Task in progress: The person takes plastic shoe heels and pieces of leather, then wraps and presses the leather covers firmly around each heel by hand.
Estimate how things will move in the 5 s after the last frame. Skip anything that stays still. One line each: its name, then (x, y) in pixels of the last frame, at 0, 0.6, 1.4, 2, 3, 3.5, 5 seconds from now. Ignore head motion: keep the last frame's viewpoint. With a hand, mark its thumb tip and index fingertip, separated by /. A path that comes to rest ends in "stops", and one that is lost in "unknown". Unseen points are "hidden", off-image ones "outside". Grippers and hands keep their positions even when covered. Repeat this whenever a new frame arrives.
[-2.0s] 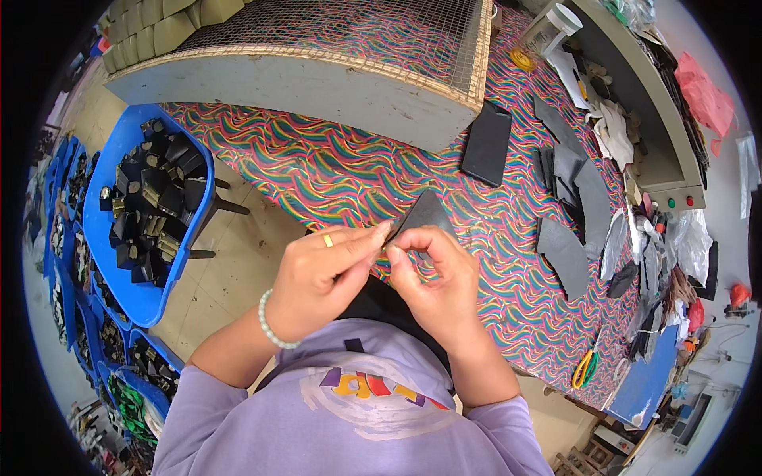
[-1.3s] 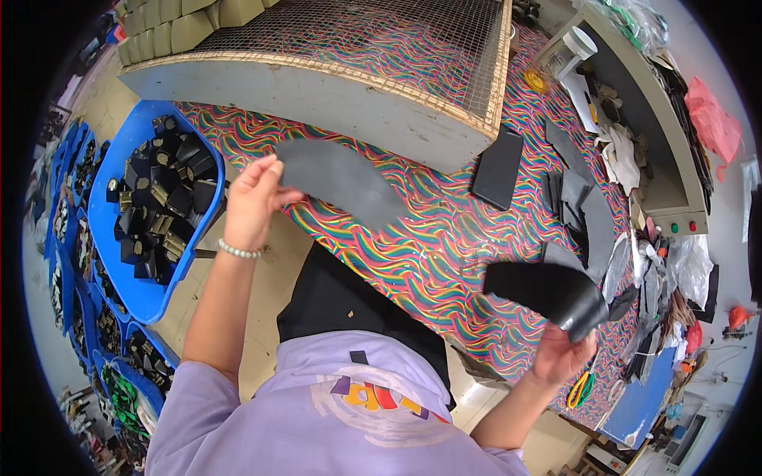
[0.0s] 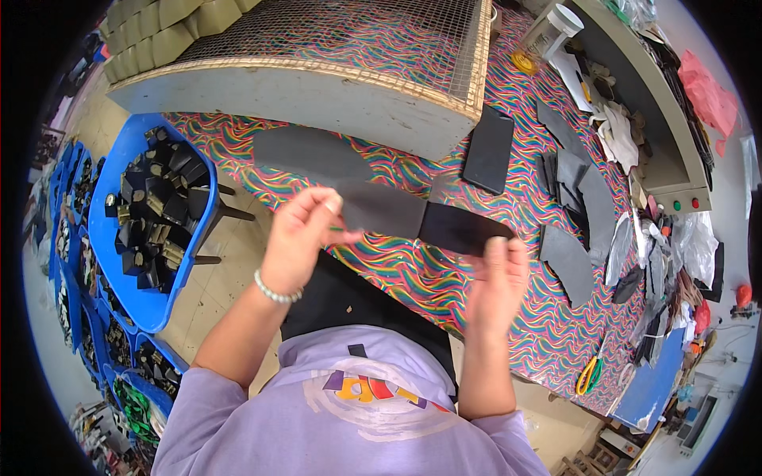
dark curved leather piece: (379, 208) (325, 169) stops
dark curved leather piece: (464, 230) (412, 309) (437, 321) (439, 324) (408, 325) (435, 313) (427, 298)
olive plastic shoe heel: hidden hidden outside outside (425, 240) (433, 249) (429, 241)
olive plastic shoe heel: hidden hidden outside outside (336, 24) stops
olive plastic shoe heel: hidden hidden outside outside (380, 40) stops
left hand: (334, 199)/(341, 199) (402, 304)/(413, 276) outside outside (393, 251)/(386, 187) (416, 268)/(419, 199) (408, 276)/(406, 198)
right hand: (497, 245)/(506, 240) (408, 311)/(423, 287) (468, 307)/(466, 297) (467, 294)/(469, 285) (430, 303)/(423, 293) (452, 296)/(452, 284) (448, 277)/(458, 268)

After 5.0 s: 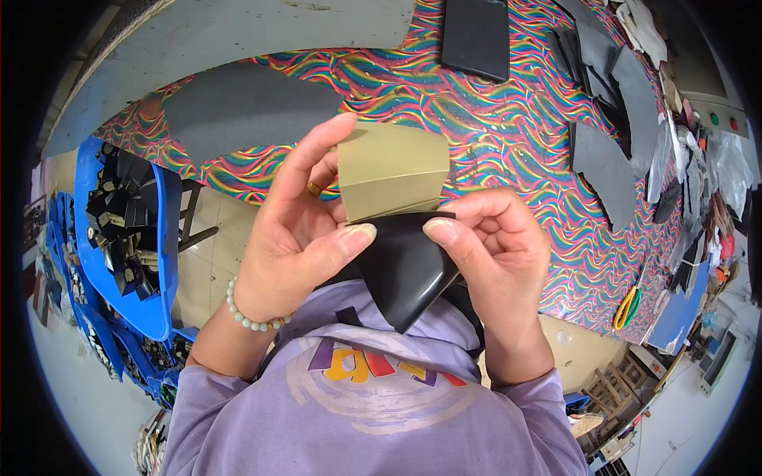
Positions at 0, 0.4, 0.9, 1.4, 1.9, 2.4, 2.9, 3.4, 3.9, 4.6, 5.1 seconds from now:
dark curved leather piece: (402, 267) (405, 262) (436, 323) (434, 256) (422, 258) (453, 278) (436, 236) (457, 238) (450, 202) (390, 198) (411, 237)
olive plastic shoe heel: (392, 173) (390, 171) (338, 244) (319, 228) (367, 206) (366, 260) (376, 198) (392, 240) (385, 196) (406, 186) (414, 230)
left hand: (367, 237)/(341, 115) (365, 240)/(334, 115) (312, 316)/(338, 116) (301, 300)/(354, 151) (390, 264)/(352, 152) (367, 320)/(365, 165) (393, 254)/(363, 147) (387, 302)/(377, 149) (404, 264)/(377, 137) (368, 180)/(385, 122) (367, 215)/(379, 147)
right hand: (434, 225)/(448, 208) (432, 219)/(451, 204) (411, 203)/(347, 231) (469, 263)/(453, 211) (437, 270)/(429, 214) (454, 253)/(428, 202) (451, 238)/(435, 203) (465, 231)/(447, 182) (465, 226)/(457, 198) (422, 231)/(444, 189) (427, 262)/(471, 195)

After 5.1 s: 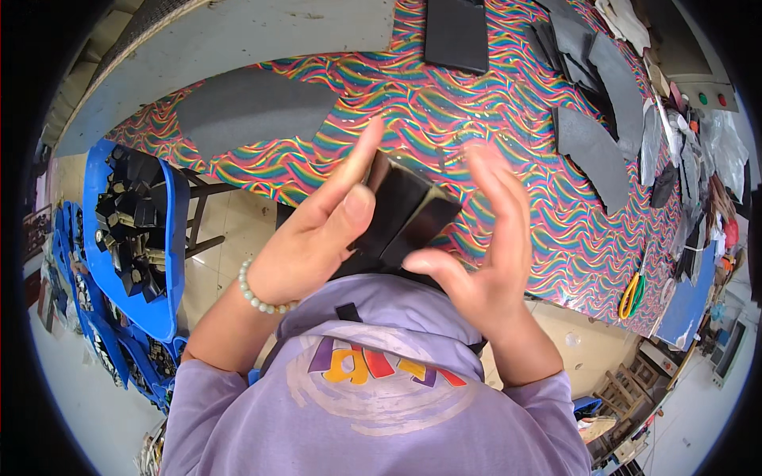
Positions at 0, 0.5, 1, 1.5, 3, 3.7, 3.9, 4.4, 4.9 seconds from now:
dark curved leather piece: (402, 212) (367, 222) (351, 281) (358, 262) (391, 250) (372, 218) (374, 234) (369, 255) (364, 275)
olive plastic shoe heel: (405, 205) (376, 214) (383, 277) (381, 260) (398, 236) (375, 199) (376, 217) (375, 239) (364, 253)
left hand: (359, 184)/(373, 135) (392, 258)/(376, 140) (368, 336)/(402, 228) (371, 303)/(391, 197) (353, 204)/(393, 148) (325, 195)/(380, 151) (326, 206)/(388, 166) (321, 207)/(386, 183) (337, 262)/(359, 195)
right hand: (418, 234)/(453, 165) (412, 233)/(421, 221) (407, 305)/(359, 215) (397, 219)/(354, 196) (369, 268)/(472, 171) (473, 200)/(456, 133) (423, 207)/(414, 198) (439, 242)/(442, 241) (416, 271)/(413, 242)

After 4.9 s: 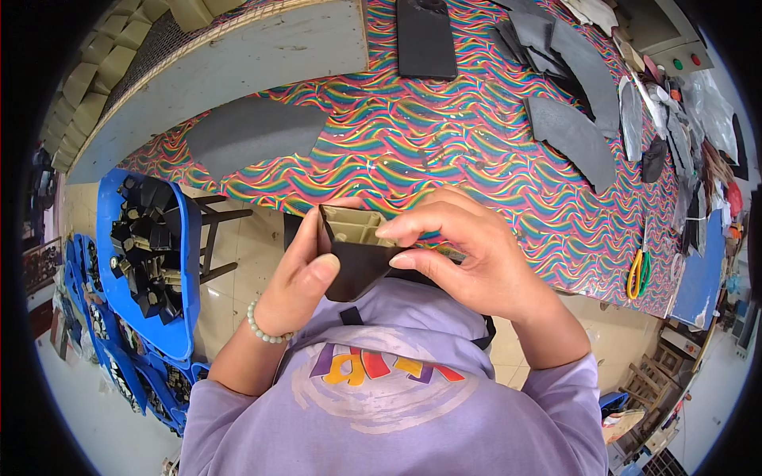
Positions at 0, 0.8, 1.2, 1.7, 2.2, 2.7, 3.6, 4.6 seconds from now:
dark curved leather piece: (357, 264) (357, 274) (363, 214) (408, 221) (410, 257) (420, 262) (408, 243) (384, 214)
olive plastic shoe heel: (356, 244) (359, 259) (364, 191) (396, 198) (397, 238) (396, 246) (405, 229) (386, 206)
left hand: (332, 251)/(351, 199) (325, 249)/(361, 215) (345, 249)/(325, 156) (346, 186)/(370, 162) (339, 206)/(388, 162) (357, 197)/(403, 168) (361, 204)/(387, 154) (334, 177)/(405, 193)
right hand: (404, 257)/(395, 227) (378, 268)/(377, 247) (386, 250)/(418, 138) (377, 259)/(418, 160) (376, 261)/(427, 186) (398, 278)/(401, 191) (380, 251)/(439, 167) (432, 208)/(450, 144)

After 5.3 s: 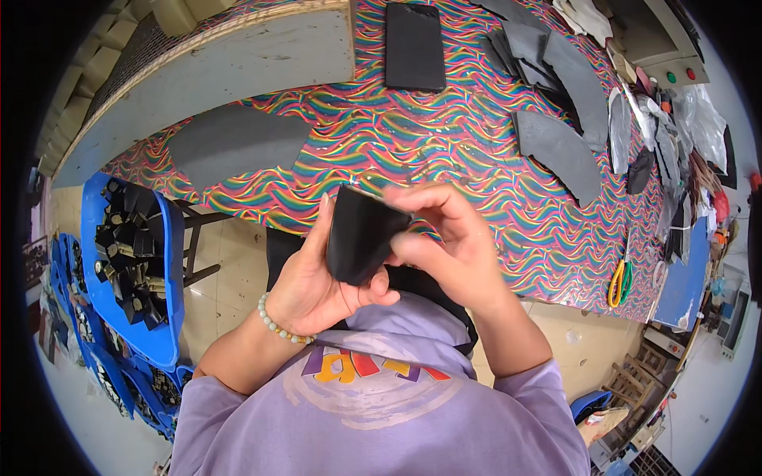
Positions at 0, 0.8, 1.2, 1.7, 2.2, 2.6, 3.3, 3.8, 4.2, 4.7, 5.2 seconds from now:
dark curved leather piece: (238, 145) (238, 145) (238, 145) (238, 145) (238, 145) (238, 145) (238, 145) (238, 145) (238, 145) (238, 145) (214, 141)
dark curved leather piece: (362, 236) (375, 248) (368, 230) (370, 245) (367, 228) (398, 244) (379, 189) (388, 189) (389, 162) (122, 244) hidden
olive plastic shoe heel: (364, 231) (363, 244) (353, 205) (369, 222) (363, 199) (392, 218) (383, 184) (385, 174) (401, 166) (120, 238) hidden
left hand: (316, 201)/(387, 217) (368, 292)/(336, 162) (355, 219)/(371, 170) (384, 259)/(379, 174) (323, 174)/(373, 135) (405, 283)/(416, 163) (374, 218)/(376, 146) (367, 160)/(376, 129) (368, 185)/(321, 109) (138, 247)/(105, 240) (190, 188)/(188, 163)
right hand: (404, 227)/(403, 194) (393, 263)/(385, 176) (364, 269)/(395, 162) (379, 240)/(387, 167) (345, 253)/(422, 156) (411, 274)/(430, 144) (378, 218)/(370, 144) (418, 152)/(387, 130) (445, 151)/(415, 134) (240, 196)/(224, 166) (222, 126)/(227, 118)

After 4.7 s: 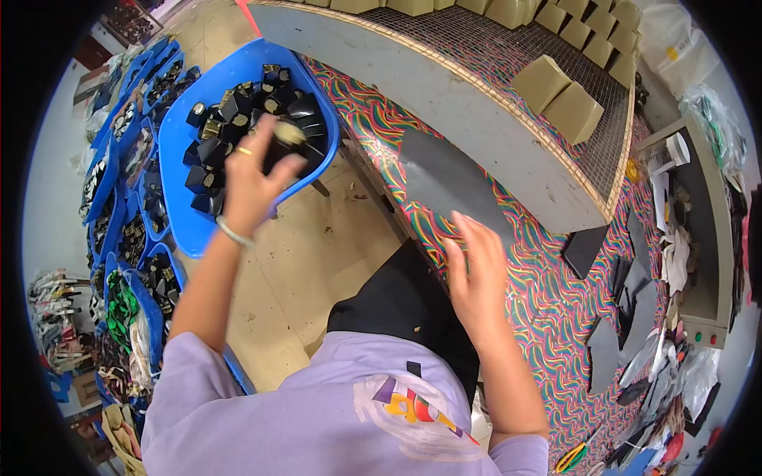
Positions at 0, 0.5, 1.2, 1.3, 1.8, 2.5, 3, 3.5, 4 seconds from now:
dark curved leather piece: (450, 184) (430, 168) (487, 358) (485, 355) (466, 343) (498, 358) (485, 357) (480, 353) (484, 351)
olive plastic shoe heel: (539, 83) (539, 83) (538, 97) (546, 108) (548, 282) (520, 297) (523, 304) stops
left hand: (295, 163)/(272, 120) (388, 180)/(406, 163) (554, 120)/(545, 75) (544, 128)/(541, 78) (524, 299)/(550, 245) (525, 320)/(519, 258) (511, 303)/(518, 261) (509, 284)/(524, 265) (506, 313)/(525, 265)
right hand: (449, 241)/(460, 213) (488, 192)/(487, 186) (507, 358)/(509, 344) (504, 357)/(505, 343) (512, 341)/(499, 326) (527, 347)/(531, 333) (516, 341)/(524, 333) (510, 333)/(519, 326) (511, 331)/(519, 325)

